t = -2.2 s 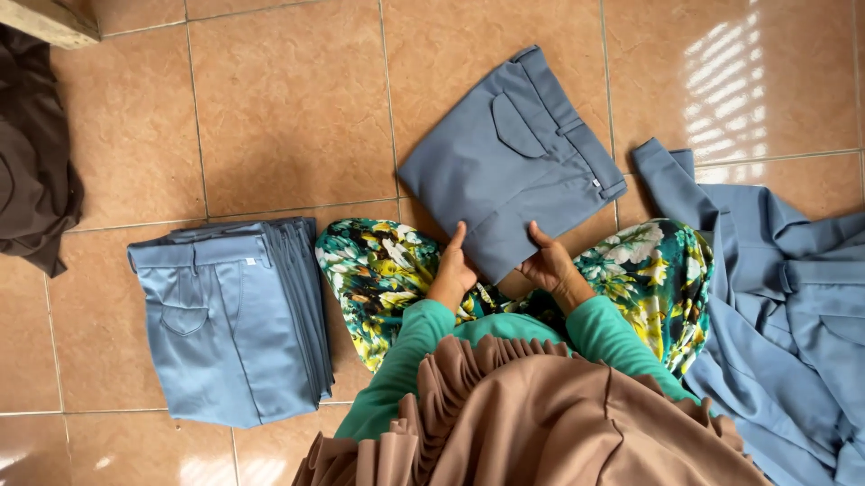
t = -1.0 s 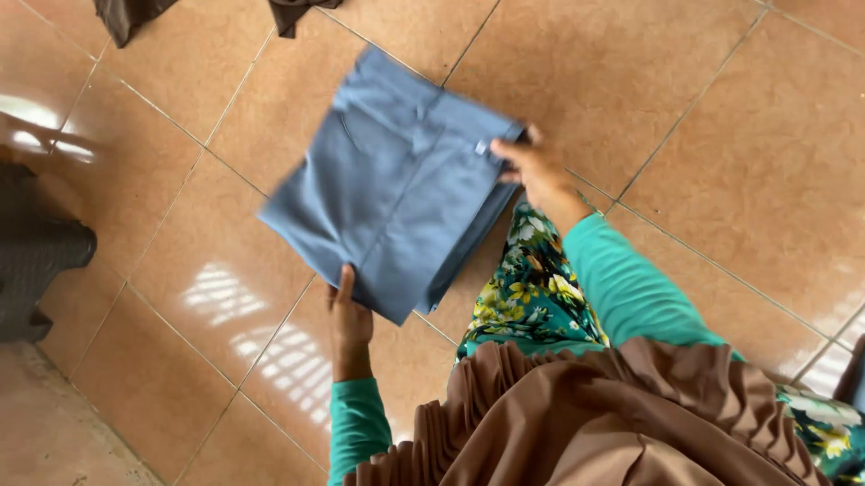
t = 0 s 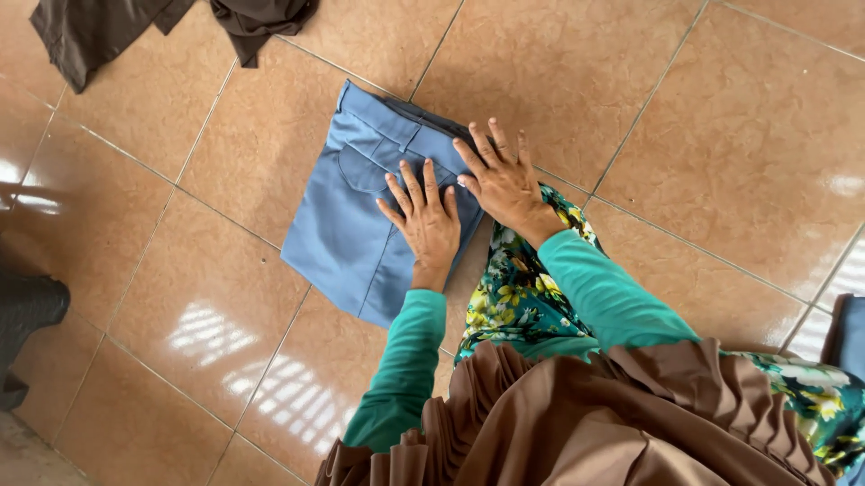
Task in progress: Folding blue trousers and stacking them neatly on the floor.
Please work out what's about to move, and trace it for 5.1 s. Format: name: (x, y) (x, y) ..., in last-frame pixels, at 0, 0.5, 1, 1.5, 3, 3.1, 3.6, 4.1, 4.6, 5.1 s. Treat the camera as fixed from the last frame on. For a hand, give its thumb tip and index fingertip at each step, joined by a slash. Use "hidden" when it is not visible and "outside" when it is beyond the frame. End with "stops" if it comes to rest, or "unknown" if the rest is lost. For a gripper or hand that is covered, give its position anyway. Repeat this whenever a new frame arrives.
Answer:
left hand: (448, 189)/(425, 162) (480, 164)/(458, 134) (569, 158)/(559, 125) (624, 186)/(616, 158) outside outside (827, 317)/(816, 292) outside outside outside
right hand: (459, 172)/(454, 136) (489, 165)/(492, 125) (567, 164)/(587, 127) (633, 196)/(658, 164) outside outside outside outside outside outside

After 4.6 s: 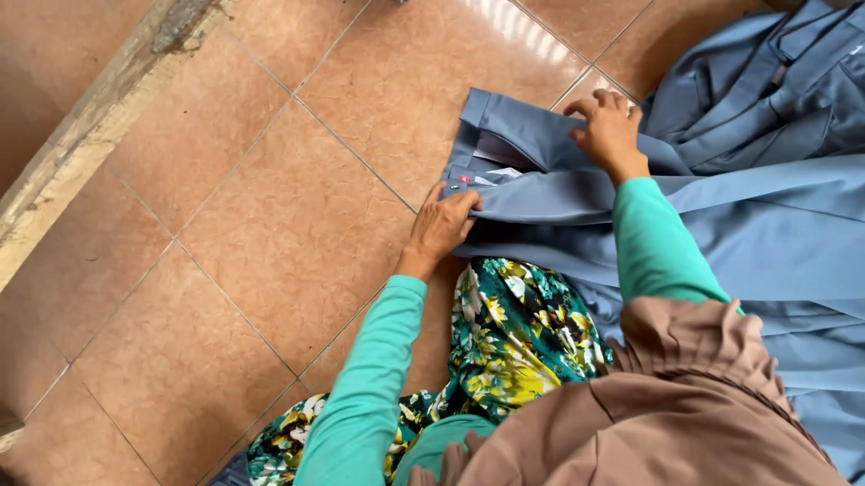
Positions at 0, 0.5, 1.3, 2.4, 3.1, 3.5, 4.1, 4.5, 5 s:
blue trousers: (703, 223) (713, 224) (526, 138) (309, 305) (247, 349) (216, 378) (289, 334) stops
left hand: (473, 221)/(472, 208) (462, 184)/(486, 130) (263, 167)/(283, 147) (281, 361)/(327, 368) (171, 403)/(194, 384) (90, 477)/(122, 441) (301, 362)/(299, 355) (329, 381)/(323, 371) (336, 378)/(330, 373)
right hand: (568, 138)/(568, 118) (563, 210)/(553, 209) (507, 94)/(524, 84) (348, 341)/(354, 334) (421, 256)/(420, 259) (385, 300)/(363, 303) (434, 265)/(436, 253) (422, 268)/(437, 261) (421, 280)/(444, 263)

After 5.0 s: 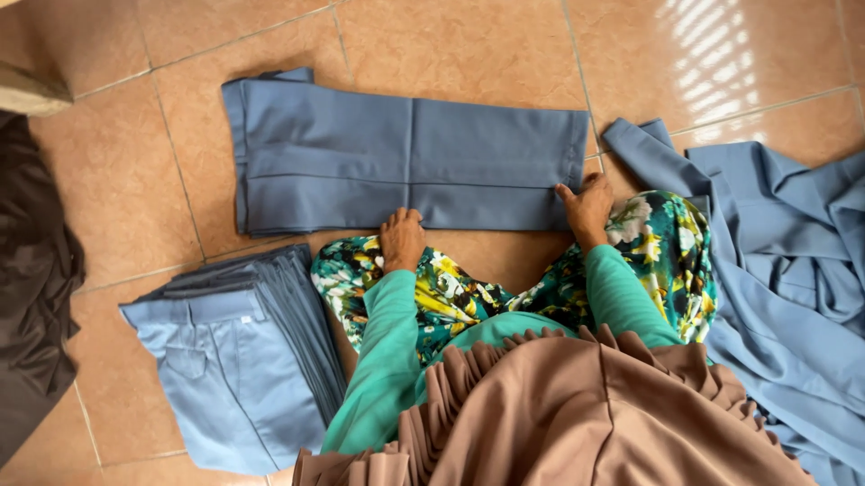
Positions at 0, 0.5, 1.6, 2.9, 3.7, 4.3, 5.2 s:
blue trousers: (409, 159) (411, 154) (424, 153) (487, 154) (468, 150) stops
left hand: (420, 229)/(418, 222) (423, 213)/(409, 196) (432, 183)/(424, 182) (408, 170)/(412, 181) (441, 191)/(426, 165) (441, 190)/(426, 164) (434, 192)/(420, 168)
right hand: (560, 186)/(589, 182) (558, 169)/(571, 155) (553, 168)/(560, 144) (461, 206)/(455, 178) (517, 163)/(525, 136) (519, 90)/(531, 63) (500, 209)/(507, 177)

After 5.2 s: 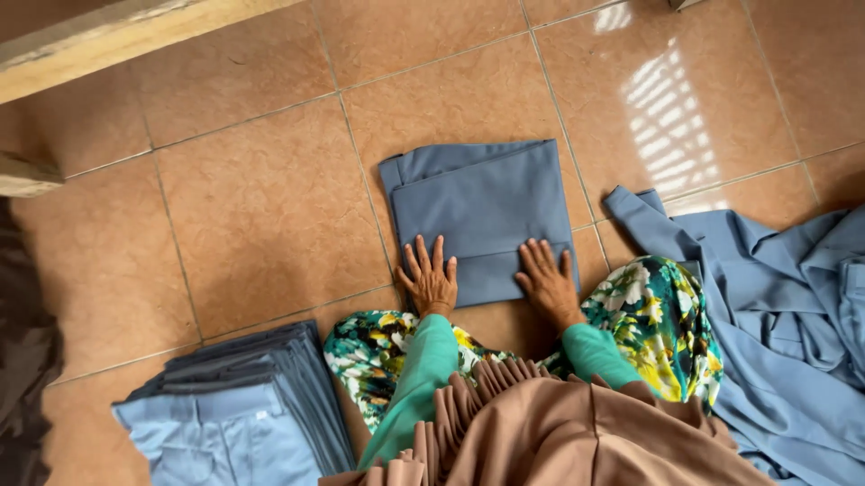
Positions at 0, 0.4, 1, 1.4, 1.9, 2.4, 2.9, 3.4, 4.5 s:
blue trousers: (480, 219) (497, 224) (441, 262) (473, 229) (479, 218) (479, 218) (479, 218) (479, 218) (472, 253)
left hand: (449, 259)/(435, 237) (448, 268)/(411, 266) (442, 281)/(425, 267) (509, 261)/(491, 239) (511, 305)/(508, 276) (465, 236)/(461, 213) (509, 247)/(513, 220) (457, 259)/(439, 248) (463, 308)/(459, 306)
right hand: (515, 273)/(519, 244) (520, 303)/(536, 247) (513, 310)/(506, 288) (539, 272)/(534, 268) (509, 251)/(521, 224) (512, 243)/(522, 216) (515, 241)/(526, 214) (515, 243)/(525, 216) (536, 213)/(542, 204)

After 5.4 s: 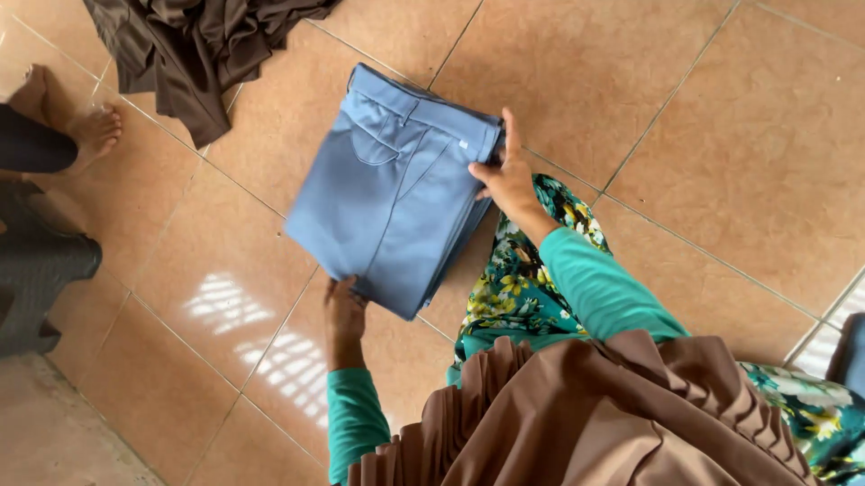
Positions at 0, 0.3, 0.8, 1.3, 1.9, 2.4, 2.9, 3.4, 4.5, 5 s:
blue trousers: (392, 189) (394, 192) (410, 182) stops
left hand: (351, 275)/(342, 265) (353, 277)/(323, 270) (490, 188)/(478, 148) (602, 194)/(612, 154) (688, 262)/(679, 218) (792, 332)/(793, 284) outside outside outside outside
right hand: (473, 161)/(513, 107) (476, 177)/(511, 120) (533, 168)/(551, 129) (620, 183)/(652, 153) (684, 251)/(720, 228) (785, 316)/(834, 311) outside outside outside outside

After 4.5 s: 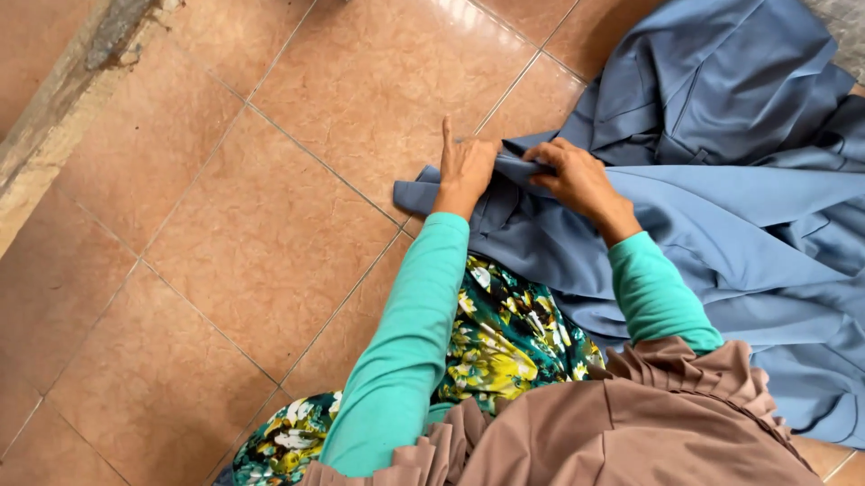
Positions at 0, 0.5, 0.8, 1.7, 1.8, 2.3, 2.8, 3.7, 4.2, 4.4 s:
blue trousers: (662, 216) (573, 144) (472, 160) (320, 264) (305, 283) (314, 287) (269, 348) (276, 337) (265, 347) (269, 344)
left hand: (493, 153)/(501, 149) (332, 127)/(349, 111) (280, 265)/(288, 261) (215, 433)/(216, 429) (214, 449)/(213, 443) (269, 365)/(292, 358) (179, 454)/(209, 441) (232, 417)/(255, 397) (223, 431)/(243, 415) (276, 395)/(285, 395)
right hand: (534, 180)/(532, 162) (626, 114)/(615, 100) (495, 177)/(480, 179) (333, 318)/(328, 316) (318, 338)/(317, 332) (330, 346)/(321, 339) (357, 302)/(355, 300) (369, 304)/(368, 304) (343, 314)/(345, 316) (345, 318)/(340, 318)

